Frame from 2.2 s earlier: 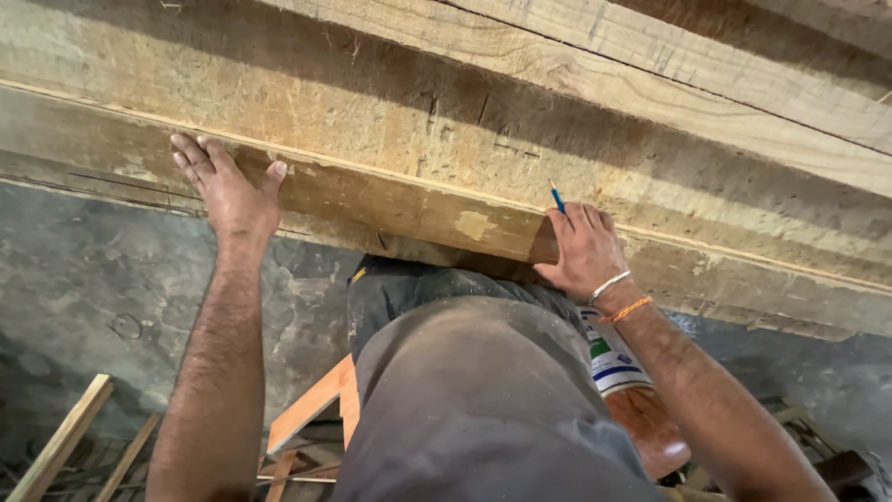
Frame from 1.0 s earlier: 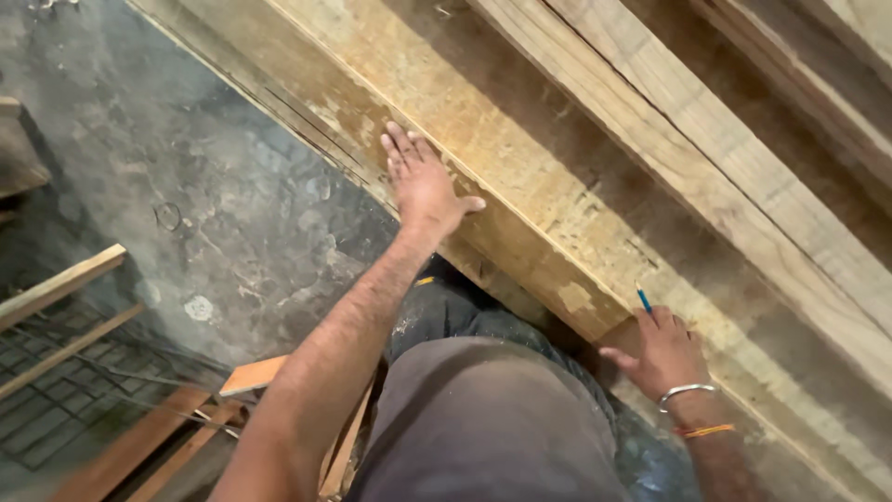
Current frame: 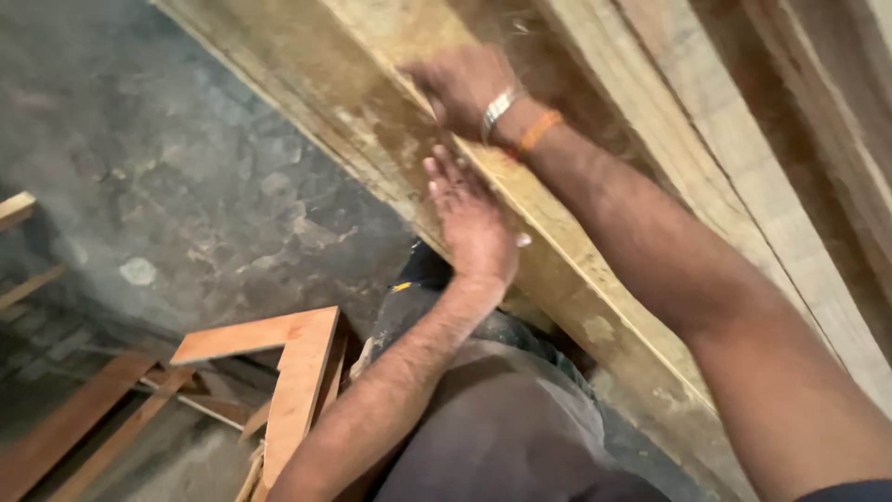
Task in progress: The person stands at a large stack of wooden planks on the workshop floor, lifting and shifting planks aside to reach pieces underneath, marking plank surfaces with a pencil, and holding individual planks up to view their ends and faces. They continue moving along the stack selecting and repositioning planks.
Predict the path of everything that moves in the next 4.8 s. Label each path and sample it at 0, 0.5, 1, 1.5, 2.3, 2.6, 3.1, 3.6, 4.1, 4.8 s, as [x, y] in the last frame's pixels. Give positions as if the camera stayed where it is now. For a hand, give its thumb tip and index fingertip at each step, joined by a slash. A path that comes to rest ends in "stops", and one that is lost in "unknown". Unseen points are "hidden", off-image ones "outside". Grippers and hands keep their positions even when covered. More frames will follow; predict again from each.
blue pencil: [538, 207] [613, 295] [479, 153] [629, 320] hidden hidden [664, 340] [719, 383] [674, 376] [688, 391]
long brown plywood strip: [537, 265] [551, 281] [550, 281] [550, 284] [549, 288] [543, 282] [584, 319] [638, 374] [622, 367] [618, 359]
left hand: [503, 209]/[457, 145] [526, 237]/[456, 158] [517, 228]/[452, 154] [519, 234]/[448, 151] [520, 233]/[448, 152] [514, 233]/[441, 149] [518, 241]/[493, 175] [626, 339]/[621, 327] [619, 337]/[616, 327] [627, 339]/[621, 328]
right hand: [430, 94]/[401, 73] [623, 309]/[609, 289] [476, 166]/[469, 148] [650, 340]/[625, 315] [474, 161]/[477, 149] [634, 340]/[617, 315] [639, 358]/[652, 341] [713, 400]/[713, 380] [683, 387]/[671, 369] [740, 452]/[721, 426]

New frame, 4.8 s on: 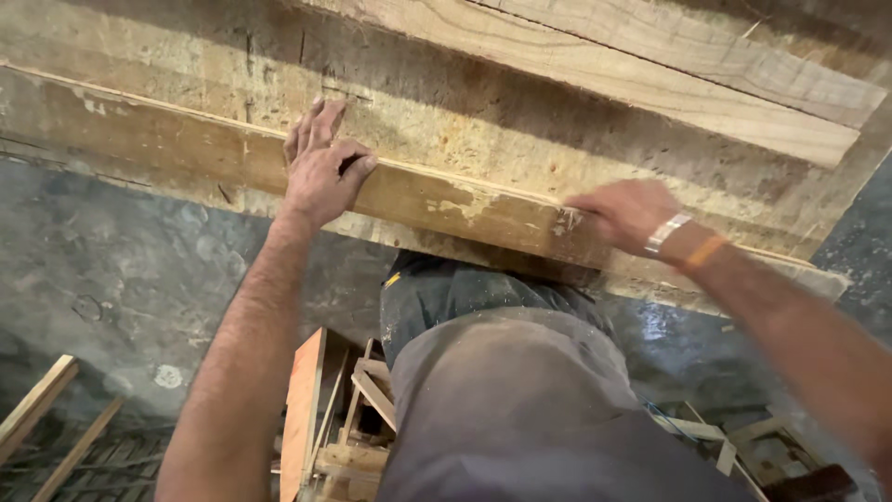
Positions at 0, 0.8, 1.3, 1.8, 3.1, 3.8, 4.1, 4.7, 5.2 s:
blue pencil: [485, 184] [524, 195] [626, 189] [627, 181] [670, 228] [804, 213] [549, 182] [712, 232] [818, 264]
long brown plywood strip: [390, 192] [382, 191] [405, 194] [461, 223] [486, 214] [495, 226] [481, 225] [488, 224] [504, 228]
left hand: [373, 165]/[369, 159] [374, 163]/[369, 156] [367, 162]/[360, 152] [542, 200]/[453, 178] [579, 213]/[489, 193] [586, 210]/[497, 190] [585, 213]/[501, 189] [589, 211]/[507, 188] [585, 212]/[490, 191]
right hand: [593, 219]/[563, 203] [546, 198]/[514, 186] [630, 198]/[625, 178] [626, 186]/[625, 164] [694, 236]/[668, 225] [820, 217]/[808, 211] [555, 189]/[534, 173] [543, 197]/[523, 181] [860, 279]/[824, 266]

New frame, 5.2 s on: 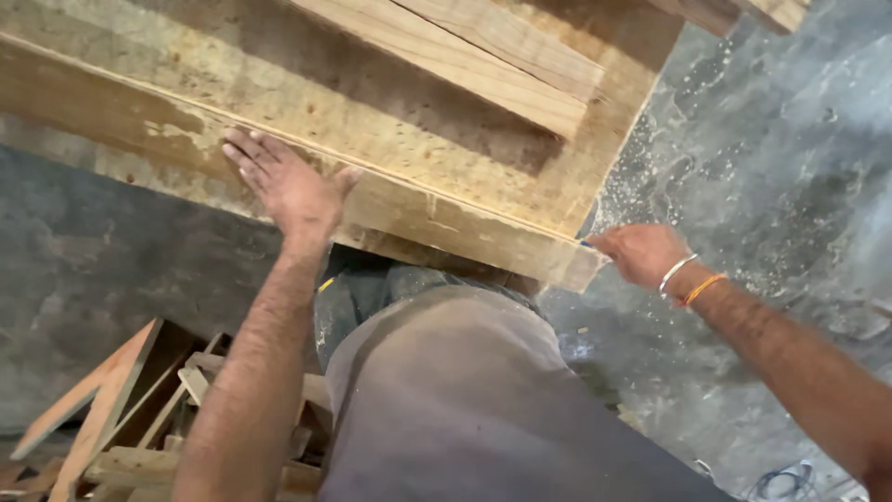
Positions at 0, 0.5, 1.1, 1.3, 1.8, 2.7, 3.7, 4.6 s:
blue pencil: [585, 243] [616, 229] [638, 152] [560, 197] [376, 196] [77, 436] [417, 162] [398, 171]
long brown plywood strip: [209, 151] [218, 150] outside stops
pale wooden plank with diagonal grain: hidden hidden [315, 158] [296, 130] [59, 192] outside outside outside
left hand: [361, 168]/[247, 131] [349, 165]/[238, 132] [292, 115]/[276, 115] [321, 158]/[285, 151] [160, 179]/[172, 136] outside [85, 231]/[105, 193] outside/[7, 159]
right hand: [613, 256]/[590, 245] [597, 237]/[591, 237] [577, 183]/[595, 171] [533, 239]/[547, 202] [384, 308]/[385, 244] outside [394, 160]/[388, 165] [351, 173]/[336, 186]

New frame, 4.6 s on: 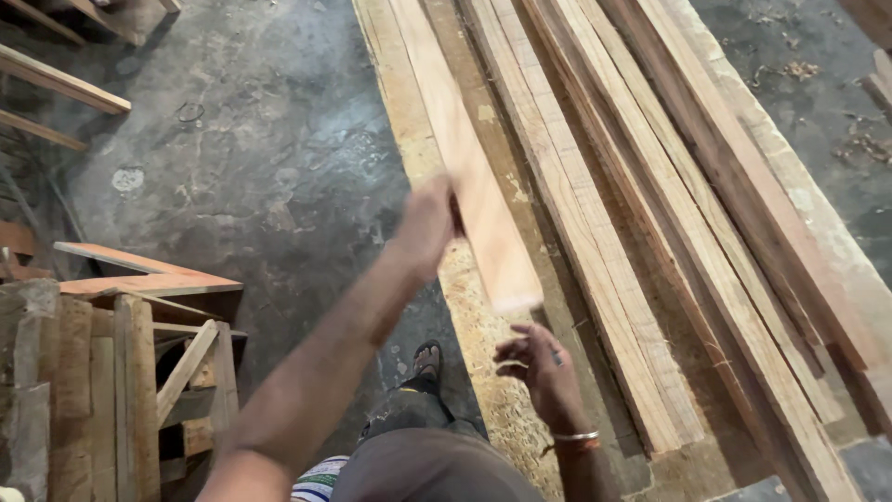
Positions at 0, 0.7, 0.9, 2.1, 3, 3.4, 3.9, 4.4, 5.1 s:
blue pencil: [556, 357] outside outside hidden outside outside outside [787, 459] [785, 423]
pale wooden plank with diagonal grain: [460, 146] [469, 243] [469, 229] [580, 339] [674, 286] [651, 275] [621, 268] [631, 285] [605, 244]
pinkish plank with saw marks: [585, 195] [585, 195] [585, 195] [585, 195] [585, 195] [573, 226] [554, 229] [539, 225] [539, 225]
wide pale plank with wavy grain: [560, 206] [560, 206] [560, 206] [560, 206] [560, 206] [529, 225] [518, 232] stops
long cream wooden plank: [704, 237] [704, 237] [704, 237] [704, 237] [704, 237] [704, 237] [704, 237] [828, 321] [754, 237]
reddish-brown wooden plank: [655, 237] [655, 237] [655, 237] [655, 237] [655, 237] [655, 237] [655, 237] [676, 284] [654, 214]
left hand: [448, 178]/[470, 197] [482, 282]/[504, 297] [480, 269]/[501, 288] [614, 433]/[629, 450] [688, 328]/[689, 344] [677, 382]/[658, 372] [650, 389]/[636, 380] [684, 341]/[670, 318] [680, 233]/[627, 219]
right hand: [537, 331]/[514, 331] outside/[562, 491] outside/[567, 488] outside outside outside [703, 492]/[729, 483] [743, 446]/[774, 426] [736, 409]/[773, 389]

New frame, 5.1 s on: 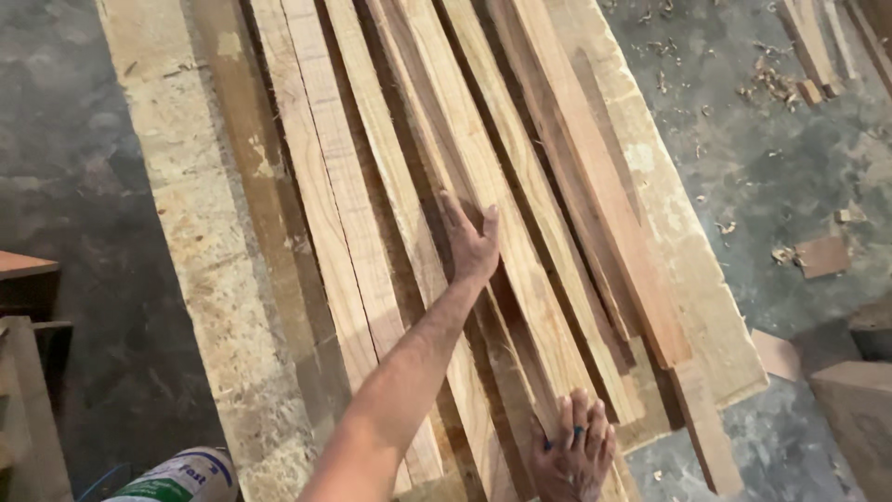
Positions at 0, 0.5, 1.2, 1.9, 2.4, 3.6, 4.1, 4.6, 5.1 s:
blue pencil: [576, 434] [587, 346] [585, 335] [466, 419] [467, 418] hidden outside outside outside
pinkish plank with saw marks: [351, 202] [351, 202] [351, 202] [372, 194] [361, 171] [222, 142] [279, 198] [326, 296] [277, 250]
wide pale plank with wavy grain: [316, 209] [316, 209] [316, 209] [342, 208] [332, 187] [344, 205] stops
long cream wooden plank: [513, 237] [541, 188] [549, 215] [515, 258] stops
reddish-brown wooden plank: [457, 188] [506, 197] [512, 216] [465, 241] stops
left hand: [495, 210]/[442, 192] [516, 134]/[461, 121] [523, 256]/[489, 220] [387, 438]/[375, 413] [391, 438]/[379, 412] outside outside [267, 412]/[305, 423] [215, 327]/[262, 324]
right hand: [535, 417]/[569, 397] [549, 342]/[579, 316] [552, 337]/[579, 306] [414, 434]/[445, 413] [408, 429]/[446, 419] unknown

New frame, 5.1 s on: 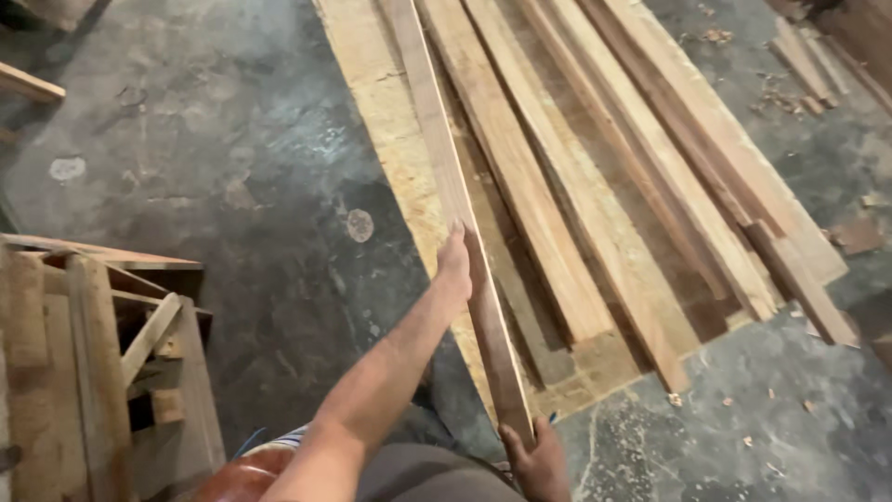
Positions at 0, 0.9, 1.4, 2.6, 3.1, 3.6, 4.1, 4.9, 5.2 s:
blue pencil: [551, 417] [417, 43] [484, 227] [568, 356] [572, 349] [558, 347] [560, 343] [528, 335] [520, 360]
long brown plywood strip: [488, 209] [488, 209] [488, 209] [488, 209] [488, 209] [488, 209] [488, 209] [388, 29] [370, 60]
pinkish plank with saw marks: [453, 195] [368, 78] [403, 106] [414, 176] [405, 149] [397, 130] [396, 129] [383, 91] hidden
left hand: [456, 215]/[475, 223] outside [375, 61]/[396, 67] [459, 243]/[423, 231] [458, 222]/[451, 219] [451, 219]/[451, 218] [447, 217]/[446, 216] [438, 161]/[441, 176] [425, 191]/[428, 208]
right hand: [503, 427]/[521, 429] [300, 99]/[325, 52] [463, 232]/[468, 198] [518, 343]/[569, 334] [522, 324]/[574, 333] [524, 310]/[570, 329] [519, 314]/[558, 328] [491, 339]/[522, 310] [501, 350]/[511, 322]

